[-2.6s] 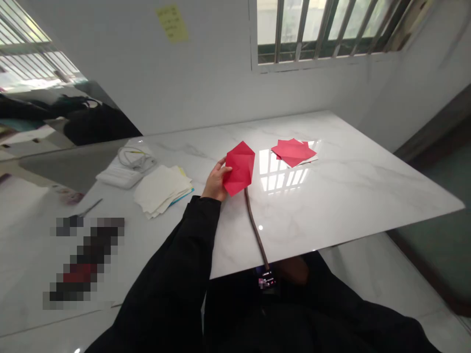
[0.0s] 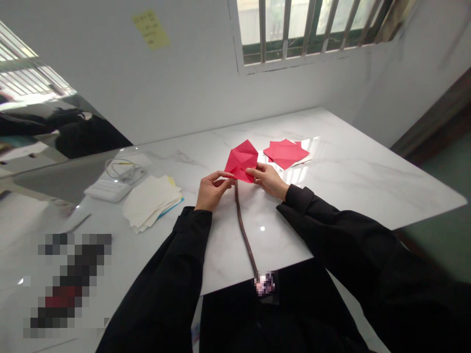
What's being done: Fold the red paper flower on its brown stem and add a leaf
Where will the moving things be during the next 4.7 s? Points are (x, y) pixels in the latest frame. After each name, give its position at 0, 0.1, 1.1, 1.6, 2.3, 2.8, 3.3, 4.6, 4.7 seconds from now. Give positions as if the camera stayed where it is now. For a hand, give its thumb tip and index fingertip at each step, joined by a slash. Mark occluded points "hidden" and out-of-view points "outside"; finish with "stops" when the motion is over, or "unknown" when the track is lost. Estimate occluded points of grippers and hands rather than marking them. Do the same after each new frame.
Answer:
folded red paper flower: (242, 161) (242, 163) (239, 165) (229, 163) (231, 162) (228, 166) (230, 177) (231, 181) (232, 180)
left hand: (237, 179)/(232, 178) (235, 176)/(230, 176) (232, 176)/(223, 168) (229, 174)/(225, 170) (228, 173)/(226, 172) (229, 176)/(223, 166) (222, 173)/(218, 169) stops
right hand: (245, 170)/(247, 171) (244, 173)/(245, 170) (240, 177)/(245, 183) (238, 178)/(241, 179) (240, 174)/(244, 184) (240, 174)/(245, 185) (239, 177)/(246, 187) (237, 188)/(237, 183) (237, 186)/(238, 182)

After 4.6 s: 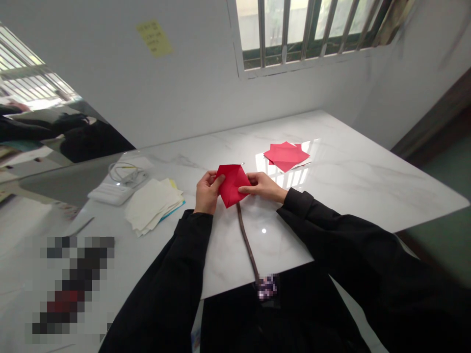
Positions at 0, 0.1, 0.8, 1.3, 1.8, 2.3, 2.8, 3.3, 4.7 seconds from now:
left hand: (226, 175)/(220, 175) (227, 175)/(220, 175) (222, 172)/(217, 173) (228, 174)/(228, 172) (232, 176)/(230, 170) (224, 176)/(217, 169) (228, 174)/(228, 171) (236, 181)/(227, 164) (227, 172)/(232, 172)
right hand: (238, 191)/(238, 185) (239, 189)/(240, 184) (236, 186)/(239, 180) (239, 181)/(244, 174) (239, 183)/(243, 176) (238, 185)/(242, 179) (240, 186)/(242, 181) (240, 185)/(242, 180) (242, 191)/(231, 177)

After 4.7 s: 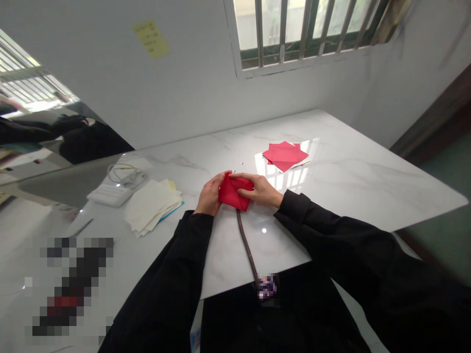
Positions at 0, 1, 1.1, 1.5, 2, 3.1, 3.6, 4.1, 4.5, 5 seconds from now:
left hand: (225, 173)/(231, 173) (228, 175)/(235, 178) (229, 176)/(235, 179) (231, 179)/(229, 180) (237, 184)/(238, 181) (240, 186)/(240, 182) (240, 185)/(240, 182) (239, 183)/(239, 183) (230, 174)/(233, 179) (239, 184)/(238, 183)
right hand: (241, 191)/(229, 177) (239, 192)/(231, 188) (239, 193)/(231, 189) (238, 192)/(233, 180) (237, 185)/(239, 169) (238, 185)/(239, 180) (237, 184)/(238, 183) (237, 182)/(239, 185) (237, 185)/(241, 187) (236, 181)/(236, 183)

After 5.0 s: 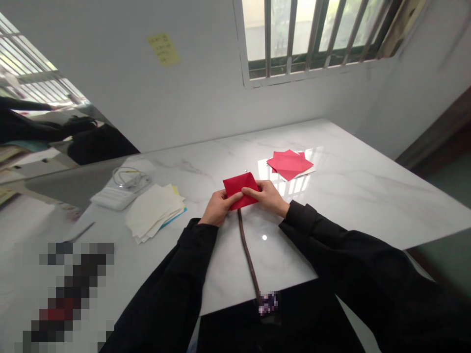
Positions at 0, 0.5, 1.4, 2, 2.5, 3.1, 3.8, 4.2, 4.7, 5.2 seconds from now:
folded red paper flower: (241, 190) (208, 180) (224, 184) (234, 187) (236, 189) (234, 192) (235, 189) stops
left hand: (244, 193)/(243, 191) (214, 181)/(211, 184) (226, 185)/(225, 187) (236, 188)/(235, 192) (238, 190)/(237, 193) (240, 192)/(240, 192) (237, 192)/(238, 190) (239, 191)/(239, 189) (235, 189)/(234, 185) (237, 191)/(236, 186)
right hand: (242, 189)/(241, 191) (259, 181)/(259, 177) (252, 166)/(252, 168) (254, 175)/(257, 178) (252, 175)/(255, 173) (240, 190)/(243, 191) (240, 188)/(242, 189) (239, 190)/(239, 192) (240, 188)/(243, 190) (241, 186)/(244, 188)

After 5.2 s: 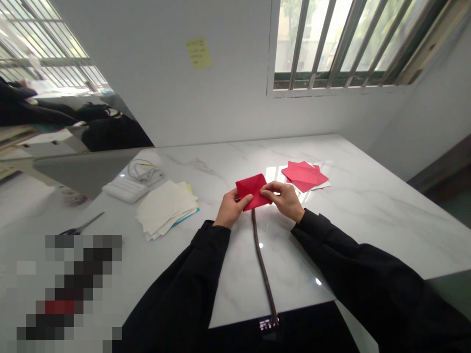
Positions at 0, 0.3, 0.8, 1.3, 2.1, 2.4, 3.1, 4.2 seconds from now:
right hand: (260, 191)/(261, 193) (259, 193)/(259, 195) (258, 195)/(258, 197) (258, 195)/(258, 196) (259, 192)/(260, 195) (259, 192)/(260, 194) (259, 193)/(260, 182) (260, 194)/(259, 195)

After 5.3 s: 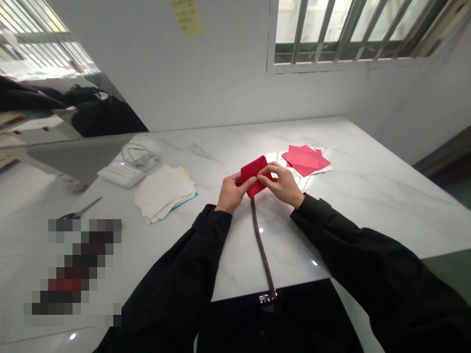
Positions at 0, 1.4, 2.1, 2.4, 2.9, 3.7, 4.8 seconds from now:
folded red paper flower: (255, 175) (255, 177) (255, 177) (254, 177) (254, 176) (275, 155) (273, 179)
brown stem: (258, 235) (258, 235) (258, 235) (258, 235) (258, 235) (258, 235) (230, 238)
left hand: (259, 178)/(257, 174) (259, 177)/(255, 175) (259, 178)/(255, 175) (259, 176)/(254, 173) (257, 177)/(251, 170) (246, 173)/(243, 171) (262, 176)/(263, 170)
right hand: (258, 176)/(259, 178) (257, 177)/(259, 172) (257, 176)/(259, 173) (257, 176)/(259, 171) (255, 175)/(257, 170) (276, 156)/(275, 157) (273, 179)/(272, 177)

